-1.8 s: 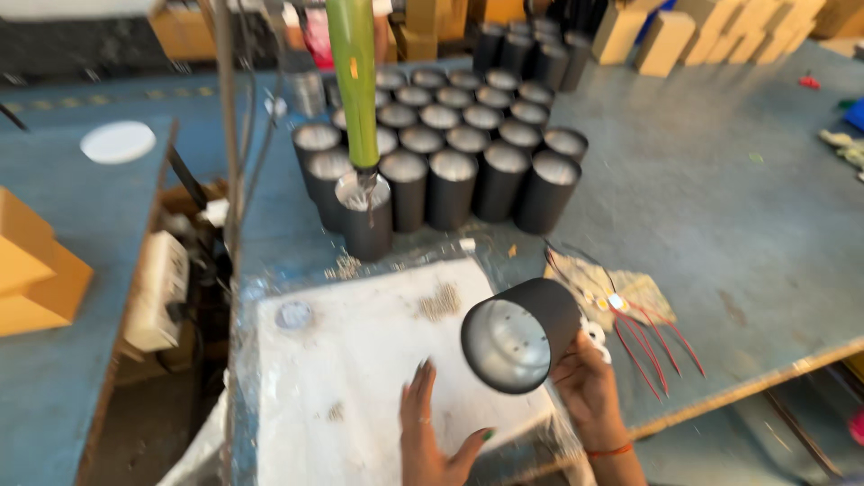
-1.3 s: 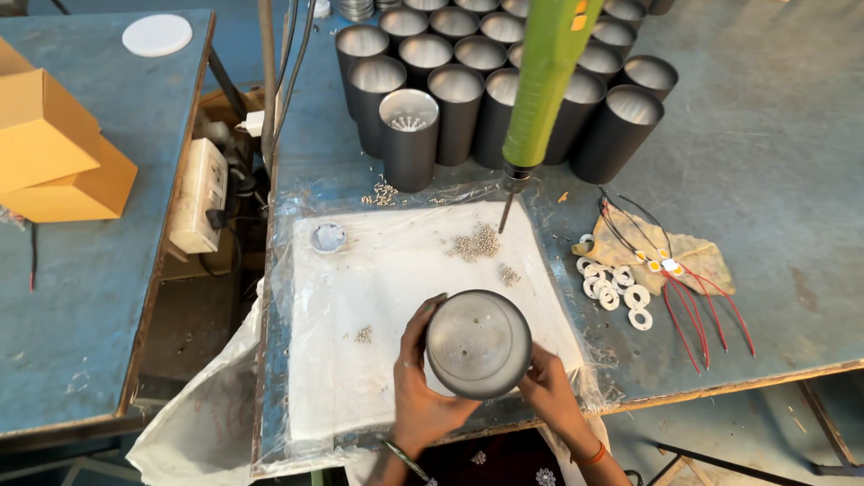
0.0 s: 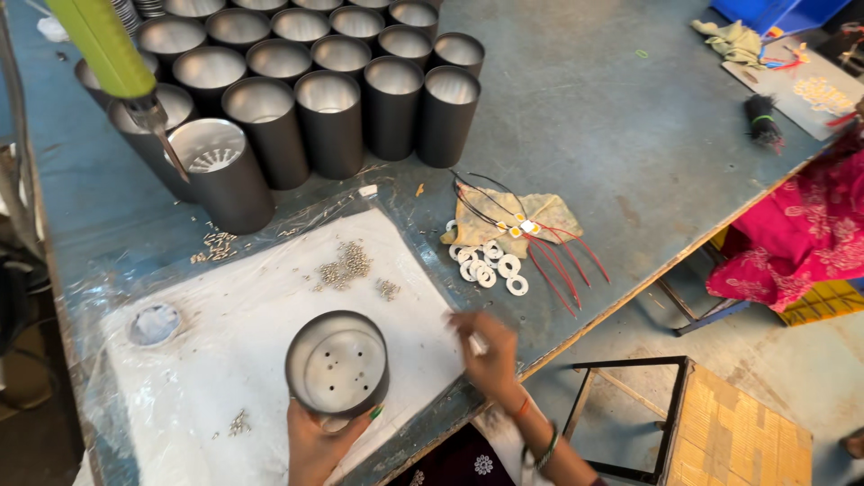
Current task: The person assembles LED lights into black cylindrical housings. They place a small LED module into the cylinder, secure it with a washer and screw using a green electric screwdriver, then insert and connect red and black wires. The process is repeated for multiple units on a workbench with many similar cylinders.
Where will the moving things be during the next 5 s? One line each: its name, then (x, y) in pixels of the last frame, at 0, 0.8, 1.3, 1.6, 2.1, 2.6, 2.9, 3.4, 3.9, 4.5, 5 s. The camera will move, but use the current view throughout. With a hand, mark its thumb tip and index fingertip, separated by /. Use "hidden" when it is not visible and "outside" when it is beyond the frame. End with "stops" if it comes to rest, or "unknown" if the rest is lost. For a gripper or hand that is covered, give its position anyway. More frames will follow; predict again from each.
LED module with red and black wires: hidden (538, 226) (423, 361) (350, 406) (194, 394) (209, 390) stops
left hand: (376, 412)/(332, 363) (328, 415)/(258, 381) (406, 410)/(406, 396) (329, 448)/(325, 425) (193, 413)/(193, 401) (216, 408)/(215, 401) stops
right hand: (462, 328)/(453, 322) (553, 223)/(550, 218) (458, 341)/(454, 337) (382, 383)/(370, 375) (239, 291)/(226, 282) (215, 277)/(217, 278) (222, 266)/(221, 273) (226, 273)/(223, 280) (230, 284)/(228, 285) (253, 286)/(244, 282) (227, 272)/(223, 276)

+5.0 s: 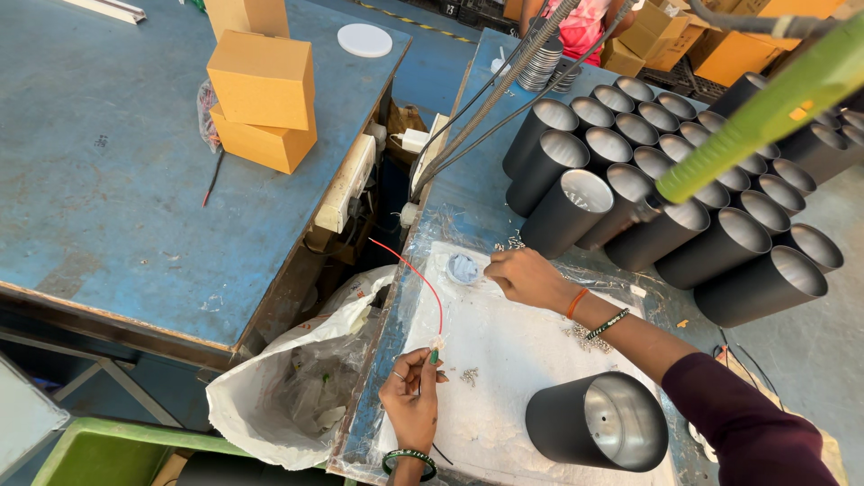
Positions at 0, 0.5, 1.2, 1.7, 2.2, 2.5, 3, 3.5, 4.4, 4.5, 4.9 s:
LED module with red and black wires: (437, 343) (438, 342) (474, 335) (500, 348) (470, 336) (441, 340) (444, 343) (461, 350) stops
small flat paste applicator: hidden (488, 274) (515, 334) (518, 356) (526, 311) (487, 263) (460, 347) (477, 360) (480, 362) (481, 364) (493, 366)
left hand: (431, 361)/(432, 353) (431, 360)/(433, 353) (463, 357)/(468, 345) (487, 366)/(493, 355) (457, 357)/(463, 344) (435, 366)/(435, 347) (433, 366)/(436, 354) (451, 372)/(455, 359) (445, 376)/(453, 362) stops
right hand: (497, 277)/(491, 277) (496, 276)/(493, 275) (538, 348)/(524, 333) (544, 373)/(535, 359) (554, 328)/(549, 319) (506, 275)/(496, 268) (504, 354)/(482, 341) (511, 363)/(493, 354) (514, 362)/(498, 354) (513, 363)/(498, 355) (526, 366)/(515, 355)

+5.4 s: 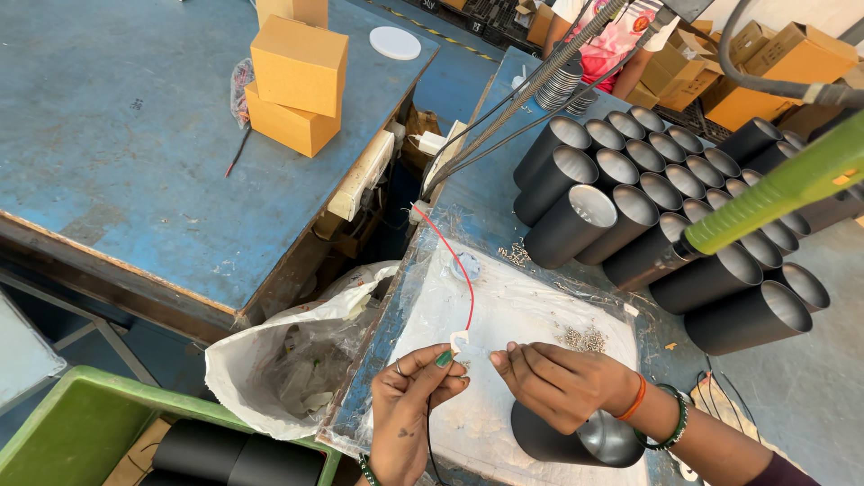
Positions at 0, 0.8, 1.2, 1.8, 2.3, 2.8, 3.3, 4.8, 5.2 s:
LED module with red and black wires: (459, 342) (407, 337) (405, 348) (589, 424) (610, 416) (617, 421) (599, 403) (596, 388) (576, 385)
small flat paste applicator: (482, 354) (486, 262) hidden hidden hidden hidden hidden hidden hidden
left hand: (440, 360)/(452, 349) (402, 366)/(401, 349) (391, 371)/(390, 356) (541, 433)/(573, 419) (492, 406)/(525, 385) (559, 417)/(564, 405) (560, 416)/(560, 409) (553, 404)/(554, 396) (545, 413)/(551, 408)
right hand: (502, 358)/(498, 347) (503, 277)/(496, 274) (493, 289)/(480, 262) (648, 446)/(640, 396) (713, 458)/(703, 429) (633, 435)/(637, 423) (616, 428)/(620, 413) (612, 427)/(619, 413) (597, 434)/(607, 425)

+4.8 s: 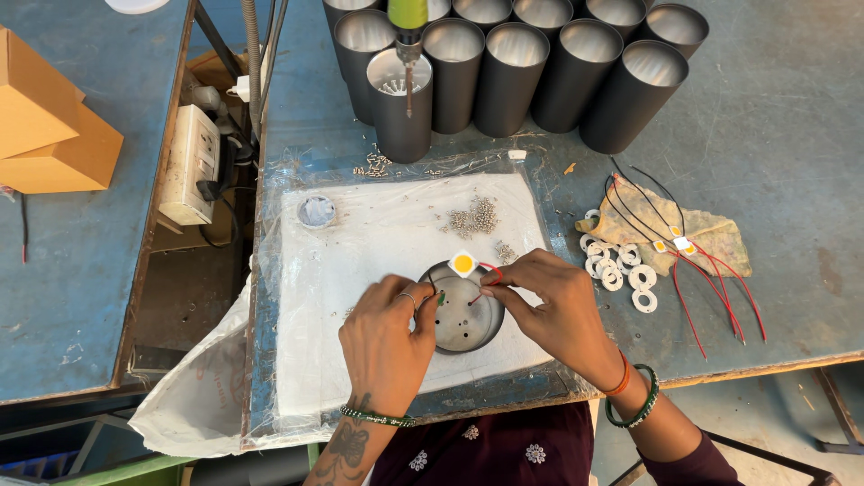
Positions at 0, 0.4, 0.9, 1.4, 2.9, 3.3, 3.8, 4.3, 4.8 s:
LED module with red and black wires: (463, 263) (445, 271) (448, 271) (435, 272) (463, 267) (452, 286) (433, 285) (445, 293) (462, 305)
left hand: (431, 300)/(428, 293) (432, 310)/(437, 302) (429, 309)/(433, 298) (407, 316)/(390, 292) (439, 278)/(448, 265) (412, 301)/(418, 281) (394, 340)/(390, 317) (400, 322)/(398, 309) (419, 328)/(420, 316)
right hand: (489, 292)/(490, 277) (476, 308)/(482, 294) (475, 299)/(476, 285) (465, 300)/(467, 289) (464, 320)/(476, 322) (466, 316)/(474, 315) (465, 321)/(473, 313) (456, 335)/(463, 312) (475, 334)/(474, 315)

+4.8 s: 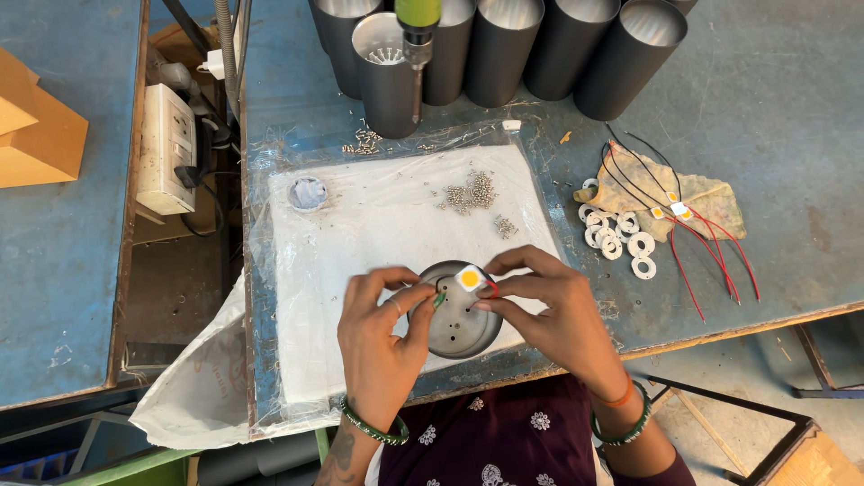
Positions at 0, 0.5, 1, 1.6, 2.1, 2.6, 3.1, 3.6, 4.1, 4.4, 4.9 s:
black cylindrical housing: (456, 311) (456, 311) (456, 311) (456, 311) (456, 311) (456, 311) (455, 312) (493, 352) (506, 358) (501, 355) (498, 351)
LED module with red and black wires: (470, 278) (459, 273) (438, 282) (457, 290) (447, 293) (458, 291) (448, 279) (464, 324) (483, 332) (501, 335) (494, 332)
left hand: (428, 304)/(428, 292) (411, 300)/(408, 295) (417, 301)/(408, 287) (428, 303)/(431, 300) (419, 308)/(421, 302) (432, 303)/(433, 299) (477, 354)/(395, 267) (512, 410)/(391, 307) (516, 415)/(416, 304) (512, 413)/(409, 306) (510, 411)/(406, 304)
right hand: (485, 307)/(483, 288) (472, 309)/(468, 275) (463, 288)/(455, 275) (479, 297)/(480, 288) (472, 307)/(474, 298) (479, 305)/(485, 299) (519, 295)/(513, 275) (495, 360)/(489, 329) (482, 364)/(477, 332) (479, 367)/(473, 334) (470, 365)/(465, 335)

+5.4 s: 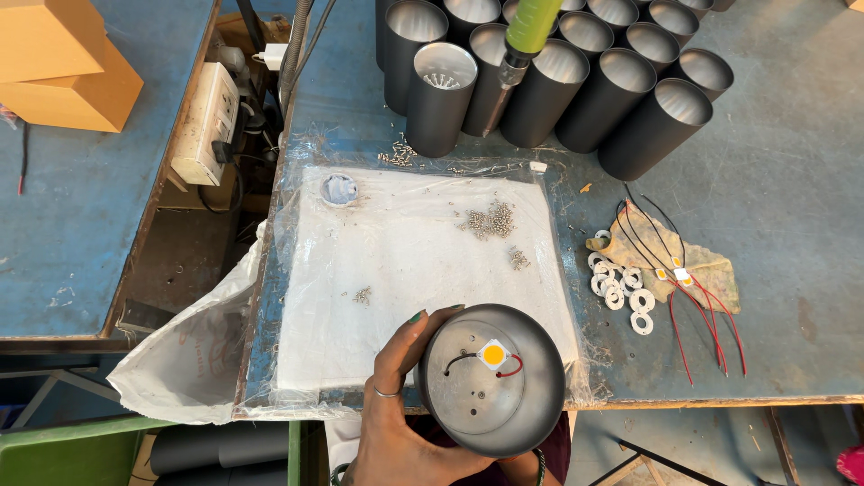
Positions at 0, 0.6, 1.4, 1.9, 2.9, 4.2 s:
black cylindrical housing: (491, 379) (486, 380) (475, 371) (478, 376) (464, 340) (462, 343)
LED module with red and black wires: (493, 354) (483, 356) (455, 356) (468, 364) hidden hidden
left hand: (503, 435)/(424, 313) (506, 434)/(418, 316) (494, 435)/(405, 310) (500, 435)/(405, 313) (485, 381)/(435, 311) (488, 380)/(437, 314)
right hand: (453, 392)/(451, 362) (447, 393)/(445, 365) (440, 385)/(437, 361) (443, 385)/(440, 363) (481, 346)/(476, 331) (459, 356)/(462, 345)

